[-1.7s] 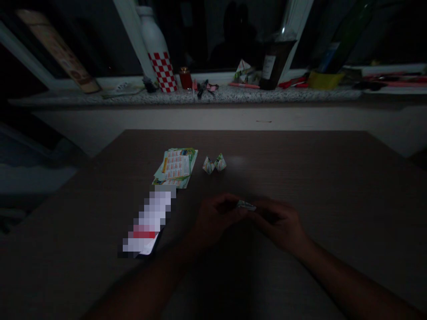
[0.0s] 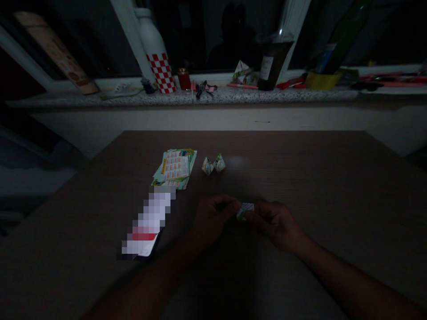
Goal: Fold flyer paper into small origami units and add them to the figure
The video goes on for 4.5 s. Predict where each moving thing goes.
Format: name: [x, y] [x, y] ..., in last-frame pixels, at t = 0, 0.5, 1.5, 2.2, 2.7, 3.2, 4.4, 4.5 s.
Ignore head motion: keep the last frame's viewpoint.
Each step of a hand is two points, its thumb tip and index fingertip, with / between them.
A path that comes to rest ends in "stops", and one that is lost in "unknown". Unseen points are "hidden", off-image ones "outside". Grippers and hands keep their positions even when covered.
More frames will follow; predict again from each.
small folded paper origami unit: [246, 211] [245, 212] [251, 221] [251, 218] [250, 215] [254, 215] [245, 214] [244, 211]
left hand: [242, 204]/[242, 209] [242, 204]/[241, 210] [247, 210]/[243, 221] [246, 209]/[245, 222] [244, 208]/[241, 221] [246, 210]/[245, 222] [242, 203]/[240, 221] [240, 200]/[239, 219]
right hand: [246, 214]/[255, 231] [248, 217]/[253, 234] [254, 212]/[262, 235] [253, 211]/[261, 231] [244, 225]/[257, 238] [244, 224]/[257, 242] [251, 218]/[258, 238] [250, 214]/[256, 232]

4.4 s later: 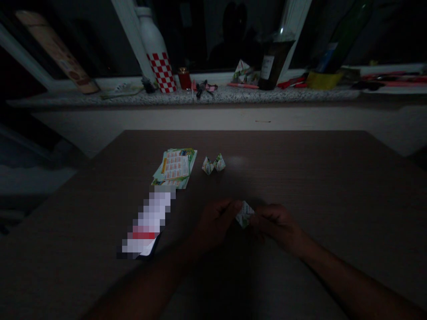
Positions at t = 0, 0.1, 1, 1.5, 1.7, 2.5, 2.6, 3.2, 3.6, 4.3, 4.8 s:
small folded paper origami unit: [245, 213] [244, 211] [252, 227] [252, 227] [253, 227] [249, 232] [248, 235] [246, 214] [247, 209] [248, 216] [248, 228]
left hand: [242, 202]/[239, 220] [240, 200]/[239, 218] [253, 221]/[246, 236] [251, 219]/[245, 236] [251, 221]/[246, 236] [248, 218]/[241, 233] [247, 219]/[241, 232] [242, 206]/[237, 222] [242, 206]/[239, 225] [244, 210]/[244, 214] [245, 216]/[244, 219]
right hand: [250, 218]/[258, 238] [250, 213]/[256, 232] [250, 213]/[251, 227] [251, 213]/[251, 227] [252, 213]/[252, 226] [250, 219]/[260, 237] [249, 221]/[262, 237] [251, 215]/[255, 232] [250, 216]/[251, 232] [248, 222]/[258, 240] [249, 216]/[253, 228]

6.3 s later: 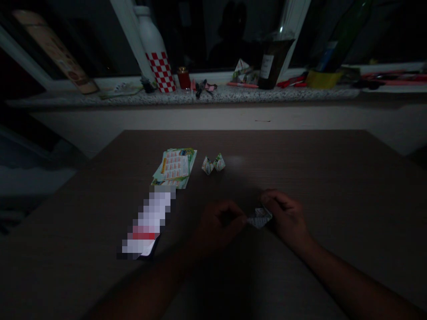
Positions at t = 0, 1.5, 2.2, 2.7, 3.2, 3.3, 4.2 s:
small folded paper origami unit: [260, 218] [249, 212] [249, 215] [251, 217] [251, 220] [246, 217] [245, 212]
left hand: [246, 218]/[244, 223] [248, 209]/[245, 221] [246, 210]/[247, 221] [249, 211]/[248, 225] [250, 214]/[247, 228] [246, 210]/[243, 222] [243, 216]/[245, 215]
right hand: [261, 197]/[259, 204] [255, 204]/[255, 221] [249, 216]/[256, 231] [253, 211]/[261, 235] [256, 207]/[263, 234] [260, 204]/[257, 221] [251, 219]/[247, 216]

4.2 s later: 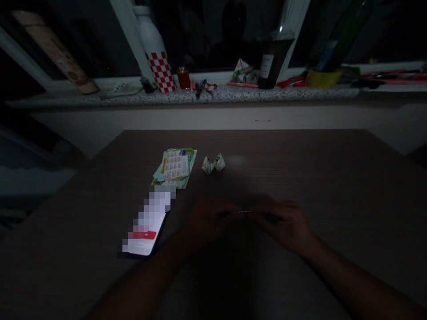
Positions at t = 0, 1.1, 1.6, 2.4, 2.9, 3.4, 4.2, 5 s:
small folded paper origami unit: [246, 212] [249, 217] [248, 215] [249, 217] [254, 216] [246, 208] [241, 207] [247, 203]
left hand: [243, 216]/[245, 215] [245, 221]/[244, 226] [242, 218]/[243, 218] [234, 219]/[236, 215] [241, 216]/[245, 217] [239, 210]/[240, 210] [243, 218]/[246, 198] [242, 210]/[241, 205]
right hand: [252, 218]/[247, 216] [250, 221]/[245, 222] [255, 217]/[253, 219] [259, 219]/[260, 222] [265, 216]/[267, 220] [256, 209]/[253, 209] [255, 204]/[247, 200] [248, 212]/[242, 197]

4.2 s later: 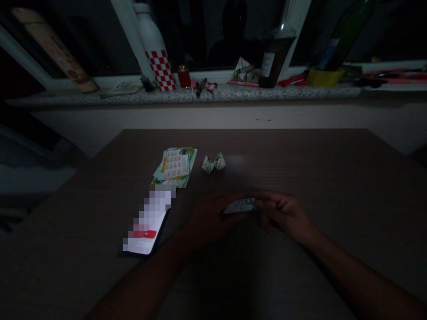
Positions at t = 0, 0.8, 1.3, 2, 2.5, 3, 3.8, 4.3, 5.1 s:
small folded paper origami unit: [241, 206] [247, 203] [243, 204] [243, 206] [238, 203] [225, 193] [217, 159] [216, 161] hidden
left hand: [243, 217]/[246, 197] [242, 210]/[241, 205] [239, 208]/[239, 207] [242, 203]/[243, 206] [239, 201]/[241, 204] [227, 193]/[228, 195] [215, 187]/[213, 184] [217, 193]/[217, 186] [184, 178]/[182, 172]
right hand: [255, 203]/[247, 200] [248, 211]/[242, 197] [249, 210]/[252, 199] [250, 208]/[250, 202] [244, 212]/[236, 199] [231, 199]/[223, 199] [219, 164]/[220, 167] [218, 165]/[217, 165] [230, 198]/[228, 200]

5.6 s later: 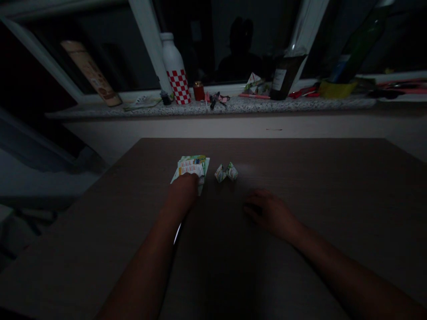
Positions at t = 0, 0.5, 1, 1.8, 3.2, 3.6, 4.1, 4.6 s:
green and white printed flyer: [191, 172] [190, 172] [248, 187] [262, 223] stops
left hand: [198, 181]/[198, 184] [197, 181]/[192, 185] [245, 199]/[245, 199] [258, 215]/[258, 216] [251, 208]/[243, 211] [254, 213]/[245, 211] stops
right hand: [248, 208]/[245, 209] [247, 209]/[245, 209] [249, 213]/[249, 178] [268, 221]/[264, 194] [273, 212]/[270, 195] [270, 214]/[269, 195] stops

